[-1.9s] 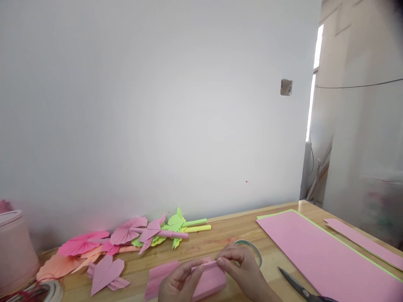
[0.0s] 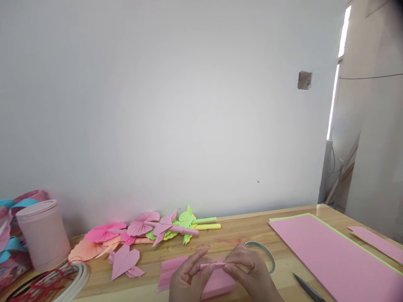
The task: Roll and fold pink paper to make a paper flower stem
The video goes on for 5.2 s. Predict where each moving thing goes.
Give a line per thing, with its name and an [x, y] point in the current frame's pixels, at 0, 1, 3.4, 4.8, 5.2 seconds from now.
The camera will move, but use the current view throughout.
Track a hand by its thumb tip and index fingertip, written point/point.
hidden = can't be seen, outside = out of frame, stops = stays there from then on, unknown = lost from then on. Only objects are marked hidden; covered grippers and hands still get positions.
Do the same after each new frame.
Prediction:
left hand: [213, 263]/[207, 250] [215, 265]/[209, 249] [222, 275]/[220, 266] [219, 266]/[219, 267] [218, 267]/[222, 265]
right hand: [225, 263]/[222, 272] [221, 269]/[220, 269] [223, 272]/[221, 271] stops

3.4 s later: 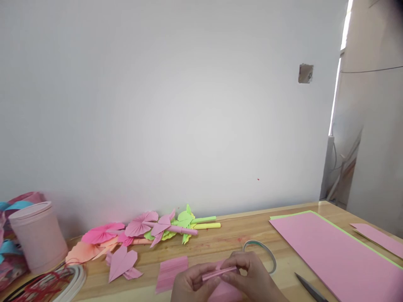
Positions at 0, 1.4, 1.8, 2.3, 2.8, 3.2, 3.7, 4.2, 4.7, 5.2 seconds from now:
small pink paper sheet: [223, 285] [219, 283] [219, 284] [221, 287] [220, 285] [219, 287] [222, 281] [221, 260] [222, 285] [225, 287]
left hand: [221, 277]/[218, 267] [217, 268]/[218, 268] [216, 268]/[220, 267] [216, 269]/[217, 272] [215, 268]/[218, 267] [217, 270]/[217, 273] [205, 261]/[216, 273] [211, 262]/[210, 274] [215, 269]/[220, 268] [222, 275]/[224, 288]
right hand: [222, 274]/[219, 272] [221, 271]/[222, 269] [223, 272]/[223, 269] [221, 276]/[220, 271] [221, 264]/[220, 278] [220, 268]/[220, 273] [227, 257]/[230, 272] [212, 285]/[212, 279] [217, 267]/[220, 276] [219, 273]/[222, 272]

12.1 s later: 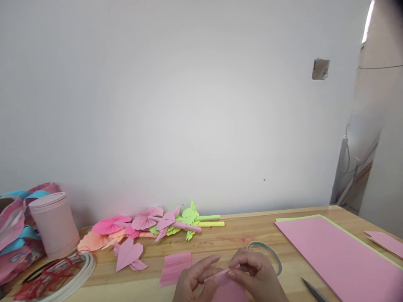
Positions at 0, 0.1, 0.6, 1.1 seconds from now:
right hand: [227, 272]/[230, 272] [226, 273]/[229, 272] [224, 271]/[224, 261] [228, 268]/[224, 256]

